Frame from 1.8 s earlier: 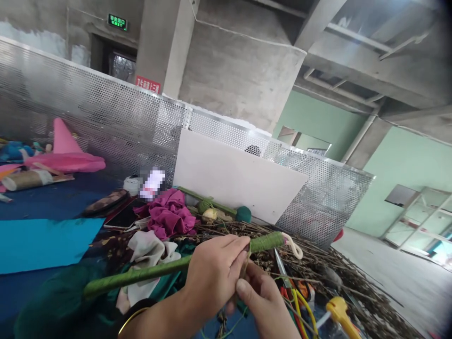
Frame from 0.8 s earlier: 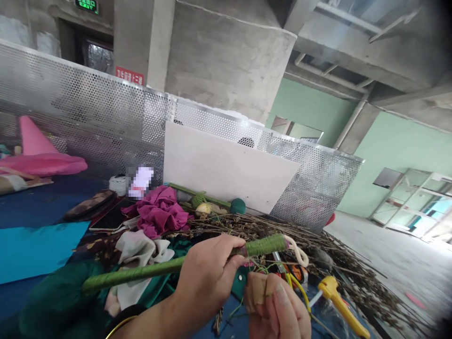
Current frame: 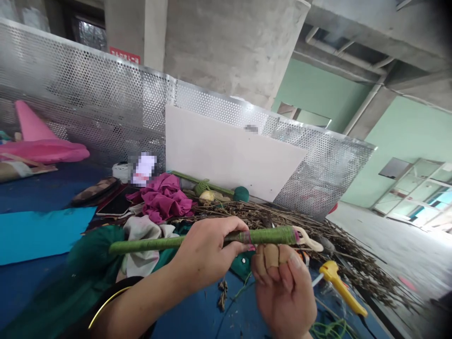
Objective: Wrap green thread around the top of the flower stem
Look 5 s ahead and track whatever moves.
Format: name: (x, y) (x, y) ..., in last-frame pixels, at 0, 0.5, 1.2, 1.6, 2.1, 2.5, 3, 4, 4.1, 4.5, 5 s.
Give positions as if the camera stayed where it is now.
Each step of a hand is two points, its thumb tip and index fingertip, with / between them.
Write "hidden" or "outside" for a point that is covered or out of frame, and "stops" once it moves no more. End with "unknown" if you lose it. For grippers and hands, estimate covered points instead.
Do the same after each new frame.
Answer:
green wrapped flower stem with fabric bud: (182, 242) (182, 240) (189, 252) (192, 261) (192, 262) (190, 255) (177, 245) (171, 244) (171, 244) (175, 247) (180, 248)
green thread: (271, 263) (265, 261) (256, 242) (263, 259) (260, 263) (261, 268) (250, 257) (251, 266) (254, 270) (258, 261) (258, 261)
left hand: (244, 244)/(249, 239) (242, 241)/(248, 236) (252, 263)/(252, 267) (255, 277)/(258, 282) (251, 286)/(253, 292) (251, 261)/(253, 265) (243, 238)/(247, 239) (243, 236)/(241, 241) (245, 238)/(244, 243) (245, 243)/(248, 246) (245, 246)/(247, 246)
right hand: (290, 251)/(287, 289) (283, 247)/(281, 280) (263, 222)/(264, 240) (263, 235)/(262, 256) (261, 238)/(263, 262) (276, 263)/(281, 283) (260, 279)/(259, 297) (263, 309)/(247, 318) (273, 298)/(258, 320) (264, 272)/(262, 301) (266, 236)/(270, 257)

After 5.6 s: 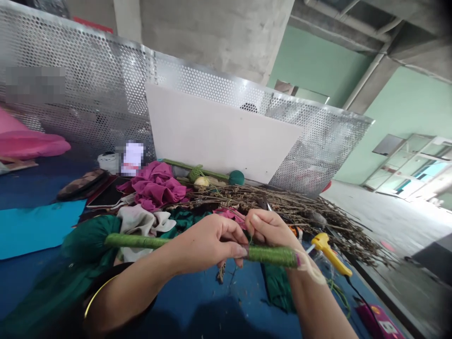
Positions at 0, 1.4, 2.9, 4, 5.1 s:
green wrapped flower stem with fabric bud: (180, 246) (172, 233) (173, 231) (135, 222) (198, 220)
green thread: (250, 238) (245, 237) (293, 243) (269, 225) (272, 223)
left hand: (244, 254)/(246, 258) (238, 224)/(243, 226) (238, 224)/(234, 231) (212, 192)/(214, 197) (258, 197)/(249, 207)
right hand: (249, 218)/(254, 238) (253, 251)/(258, 271) (341, 224)/(310, 209) (302, 203)/(297, 206) (287, 216)/(283, 247)

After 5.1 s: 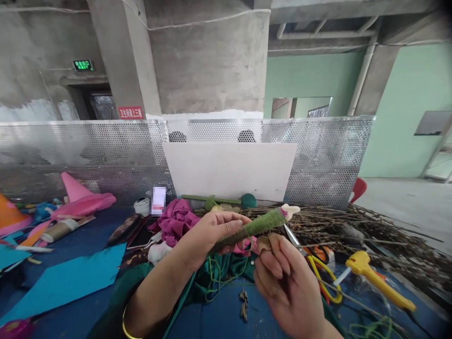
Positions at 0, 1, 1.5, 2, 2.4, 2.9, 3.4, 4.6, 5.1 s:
green wrapped flower stem with fabric bud: (205, 250) (199, 282) (200, 284) (188, 277) (167, 276) (181, 276) (179, 273) (190, 281) (191, 279)
green thread: (267, 247) (259, 261) (252, 264) (263, 258) (258, 257) (256, 269) (255, 266) (252, 258) (261, 262)
left hand: (249, 224)/(249, 233) (260, 289)/(256, 284) (257, 296)/(259, 307) (251, 277)/(260, 284) (233, 244)/(241, 240) (242, 250)/(249, 243) (236, 246)/(242, 242) (252, 279)/(259, 281) (249, 274)/(254, 283)
right hand: (279, 238)/(281, 270) (255, 237)/(260, 257) (259, 259)/(260, 275) (275, 258)/(275, 266) (272, 261)/(270, 265) (263, 260)/(263, 284) (258, 270)/(263, 293) (250, 244)/(255, 257) (265, 247)/(255, 252)

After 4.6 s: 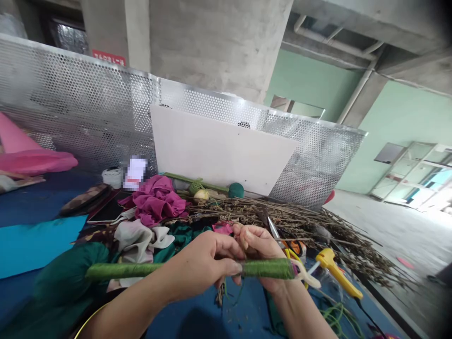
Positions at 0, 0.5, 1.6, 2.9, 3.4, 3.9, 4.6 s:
green wrapped flower stem with fabric bud: (168, 269) (170, 268) (137, 257) (154, 261) (155, 260) (152, 261) (163, 269)
green thread: (244, 250) (253, 254) (239, 250) (246, 244) (250, 242) (228, 251) (234, 283)
left hand: (240, 271)/(246, 273) (239, 265)/(243, 275) (216, 223)/(222, 224) (225, 230)/(235, 225) (228, 232)/(237, 233) (225, 228)/(229, 235) (240, 257)/(241, 263)
right hand: (244, 234)/(246, 248) (261, 239)/(247, 243) (245, 286)/(251, 301) (256, 247)/(247, 263) (246, 254)/(245, 260) (250, 232)/(246, 253) (245, 235)/(249, 248)

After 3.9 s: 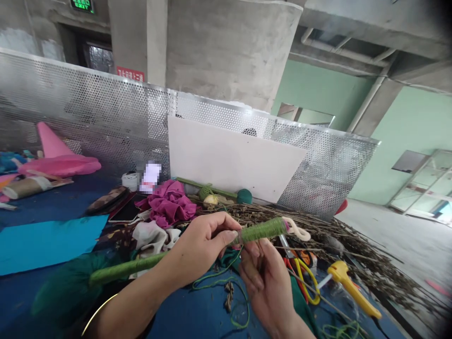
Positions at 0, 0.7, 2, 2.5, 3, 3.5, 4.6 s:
green wrapped flower stem with fabric bud: (173, 257) (181, 265) (186, 261) (163, 257) (163, 258) (169, 256) (168, 251)
green thread: (240, 253) (246, 284) (266, 262) (250, 248) (235, 257) (232, 262) (233, 263)
left hand: (238, 231)/(241, 238) (252, 260)/(252, 266) (252, 271)/(264, 277) (236, 236)/(245, 228) (234, 231)/(239, 227) (237, 252)/(240, 239) (238, 240)/(246, 232)
right hand: (261, 236)/(256, 256) (256, 239)/(260, 252) (276, 259)/(278, 264) (260, 259)/(262, 269) (256, 263)/(262, 279) (243, 248)/(242, 260) (247, 265)/(245, 268)

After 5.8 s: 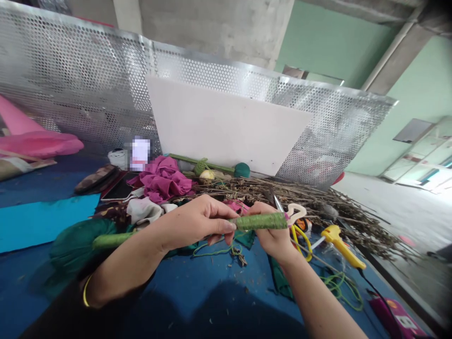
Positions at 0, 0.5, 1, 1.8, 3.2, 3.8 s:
green wrapped flower stem with fabric bud: (171, 233) (178, 245) (183, 246) (165, 237) (169, 225) (170, 227)
green thread: (225, 248) (253, 234) (253, 238) (247, 256) (230, 258) (242, 245)
left hand: (239, 230)/(240, 239) (249, 254)/(244, 260) (251, 256)/(254, 266) (233, 211)/(244, 202) (237, 212)/(241, 208) (234, 214)/(249, 202)
right hand: (250, 220)/(246, 223) (239, 224)/(248, 230) (255, 229)/(254, 225) (283, 205)/(274, 228) (257, 257)/(243, 276) (263, 239)/(253, 267)

